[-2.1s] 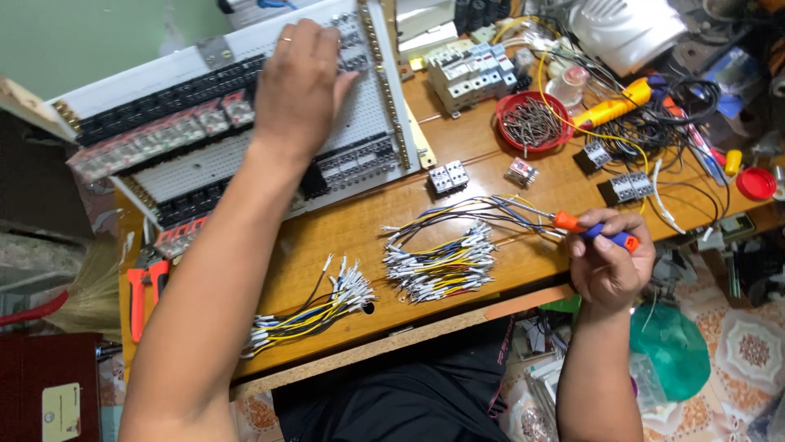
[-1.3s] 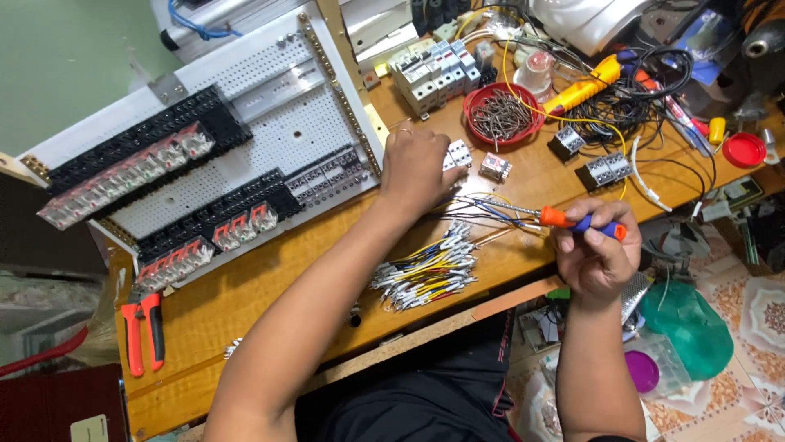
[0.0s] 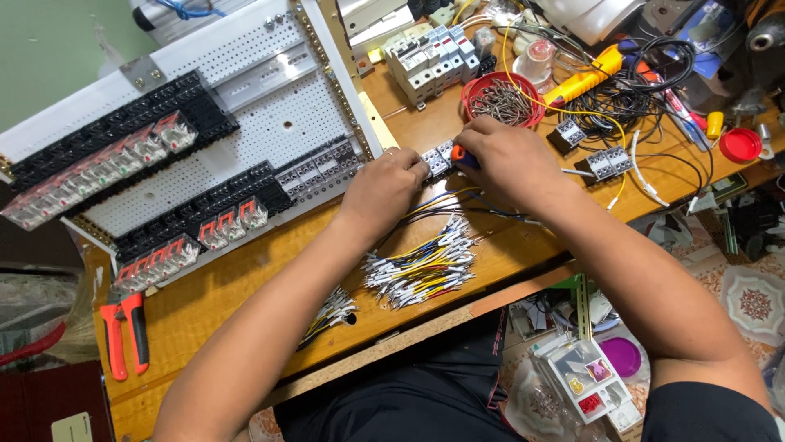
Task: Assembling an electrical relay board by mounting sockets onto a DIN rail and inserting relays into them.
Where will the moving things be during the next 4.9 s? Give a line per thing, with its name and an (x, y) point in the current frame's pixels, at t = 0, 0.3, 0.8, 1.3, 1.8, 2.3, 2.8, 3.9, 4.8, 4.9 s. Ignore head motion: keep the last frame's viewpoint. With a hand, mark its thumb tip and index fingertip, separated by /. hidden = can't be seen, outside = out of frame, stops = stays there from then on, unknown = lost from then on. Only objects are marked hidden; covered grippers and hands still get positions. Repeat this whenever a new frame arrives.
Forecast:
orange and blue screwdriver: (464, 155) (462, 147) (459, 136) (458, 119) (457, 109) (444, 97) (413, 121) (412, 121) (460, 121) (459, 120)
small grey and black socket block: (434, 162) (442, 154) (439, 138) (439, 143) (434, 120) (428, 113) hidden hidden (423, 108) (423, 108)
small grey and black socket block: (450, 151) (453, 139) (450, 125) (454, 134) (451, 121) hidden hidden (384, 120) (449, 99) (447, 98)
long grey and black row of socket blocks: (319, 171) (319, 171) (319, 171) (319, 171) (319, 171) (319, 171) (330, 154) (348, 164) (436, 138) (435, 138)
left hand: (418, 184)/(417, 175) (438, 170)/(427, 160) (447, 168)/(437, 142) (451, 163)/(432, 132) (438, 138)/(418, 123) (416, 120)/(413, 123) (348, 162)/(323, 133) (366, 183)/(333, 153) (441, 162)/(421, 127) (441, 163)/(421, 115)
right hand: (464, 172)/(464, 148) (466, 164)/(470, 143) (465, 152)/(466, 131) (475, 135)/(453, 110) (472, 122)/(446, 97) (459, 105)/(433, 88) (397, 142)/(390, 100) (402, 136)/(386, 97) (466, 136)/(468, 113) (465, 136)/(465, 111)

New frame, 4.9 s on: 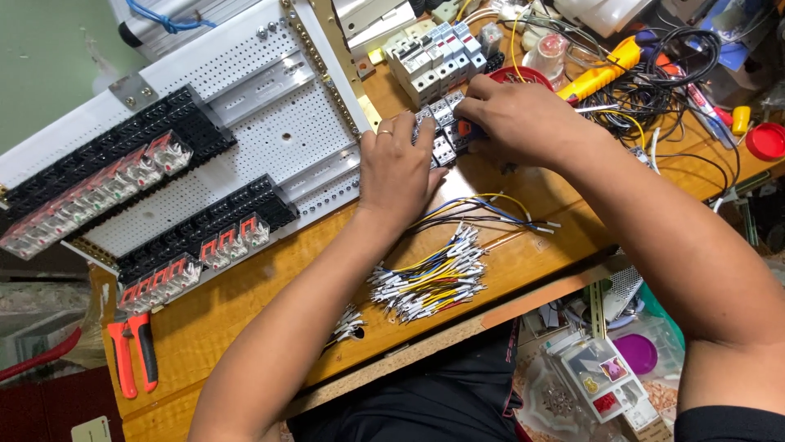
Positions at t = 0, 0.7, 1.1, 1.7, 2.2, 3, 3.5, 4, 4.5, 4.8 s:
orange and blue screwdriver: (466, 128) (472, 115) (483, 109) (476, 114) (468, 110) (580, 233) (457, 340) (390, 344) (401, 348) (315, 325)
left hand: (449, 173)/(426, 124) (450, 166)/(420, 116) (435, 177)/(427, 107) (456, 167)/(426, 107) (452, 164)/(426, 117) (227, 404)/(191, 352) (211, 429)/(197, 417) (187, 438)/(184, 429) (165, 384)/(153, 371) (267, 257)/(244, 210)
right hand: (473, 144)/(472, 118) (483, 151)/(448, 95) (494, 146)/(461, 92) (489, 140)/(477, 107) (489, 145)/(453, 102) (546, 261)/(540, 210) (439, 367)/(429, 328) (373, 367)/(368, 338) (388, 375)/(398, 341) (327, 351)/(315, 344)

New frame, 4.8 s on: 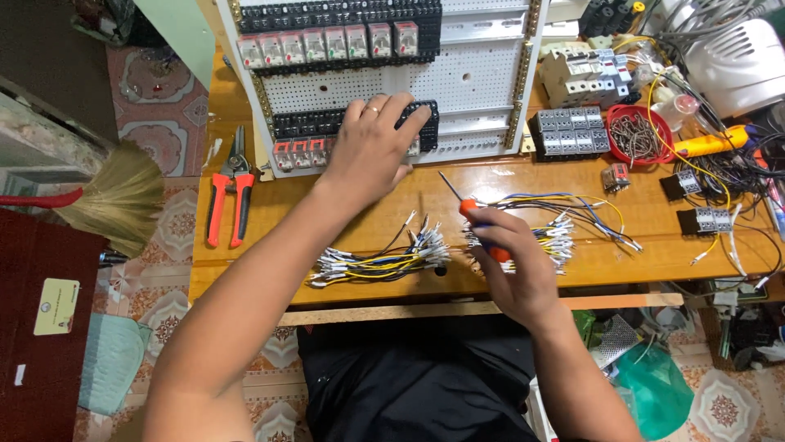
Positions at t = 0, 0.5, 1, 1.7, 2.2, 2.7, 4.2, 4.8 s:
orange and blue screwdriver: (476, 219) (451, 196) (444, 197) (445, 171) (469, 182) (447, 192) (450, 192) (474, 202)
left hand: (403, 164)/(426, 110) (402, 156)/(421, 100) (404, 155)/(416, 103) (412, 151)/(415, 102) (406, 156)/(417, 101) (405, 157)/(416, 100) (391, 154)/(416, 98) (422, 158)/(413, 103)
right hand: (470, 246)/(474, 232) (452, 228)/(449, 216) (440, 226)/(435, 217) (437, 180)/(436, 168) (470, 196)/(475, 189) (450, 213)/(449, 214) (454, 215)/(453, 210) (476, 225)/(479, 222)

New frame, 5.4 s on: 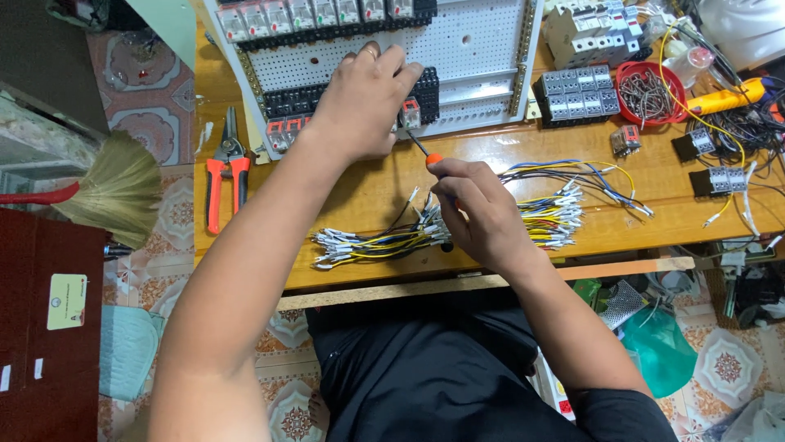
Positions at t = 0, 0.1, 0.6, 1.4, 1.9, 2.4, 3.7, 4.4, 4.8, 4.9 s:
orange and blue screwdriver: (438, 166) (432, 163) (427, 164) (427, 155) (426, 149) (402, 174) (399, 151) (384, 174) (373, 171) (371, 168)
left hand: (391, 133)/(413, 69) (392, 130)/(412, 71) (388, 126)/(413, 69) (396, 124)/(414, 67) (395, 125)/(413, 72) (402, 110)/(406, 69) (389, 91)/(406, 67) (380, 73)/(368, 93) (378, 75)/(375, 82) (379, 76)/(372, 86)
right hand: (444, 192)/(439, 189) (437, 188)/(434, 185) (430, 192)/(425, 189) (425, 168)/(416, 157) (426, 160)/(420, 152) (403, 206)/(406, 206) (397, 160)/(391, 157) (389, 208)/(389, 209) (378, 203)/(378, 209) (375, 200)/(375, 207)

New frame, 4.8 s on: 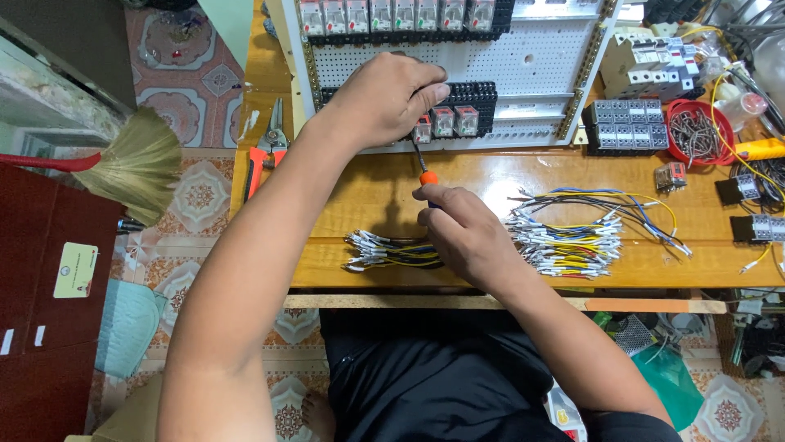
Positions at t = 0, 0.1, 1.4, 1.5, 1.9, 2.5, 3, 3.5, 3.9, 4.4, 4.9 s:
orange and blue screwdriver: (429, 182) (428, 179) (429, 179) (426, 186) (420, 184) (477, 214) (486, 214) (501, 220) (500, 225) (504, 225) (521, 228)
left hand: (445, 87)/(437, 92) (446, 87)/(433, 96) (416, 85)/(414, 72) (410, 81)/(410, 75) (417, 90)/(413, 83) (432, 141)/(408, 95) (434, 145)/(414, 90) (455, 134)/(418, 92) (451, 152)/(421, 90) (475, 146)/(442, 90) (473, 148)/(456, 101)
right hand: (430, 215)/(429, 220) (429, 212)/(427, 219) (428, 212)/(429, 217) (426, 218)/(425, 226) (421, 217)/(421, 224) (481, 245)/(485, 255) (492, 244)/(494, 256) (506, 252)/(509, 263) (503, 256)/(507, 266) (507, 257)/(515, 267) (524, 258)/(532, 272)

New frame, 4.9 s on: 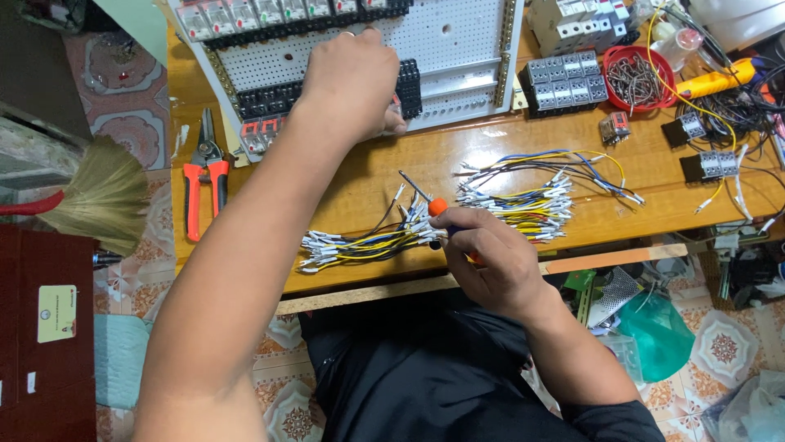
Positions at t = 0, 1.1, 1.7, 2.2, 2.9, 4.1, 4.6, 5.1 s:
orange and blue screwdriver: (440, 210) (464, 210) (467, 214) (476, 217) (590, 138) outside (478, 21) (588, 175)
left hand: (402, 133)/(376, 88) (388, 76)/(395, 78) (392, 70)/(404, 81) (392, 67)/(402, 85) (208, 69)/(182, 44) (202, 68)/(183, 15) (188, 68)/(182, 27) (180, 77)/(169, 58)
right hand: (449, 239)/(456, 252) (473, 242)/(478, 251) (476, 244)/(481, 254) (485, 248)/(493, 260) (577, 153)/(660, 101) (434, 11)/outside (482, 46)/(476, 9) (579, 199)/(589, 168)

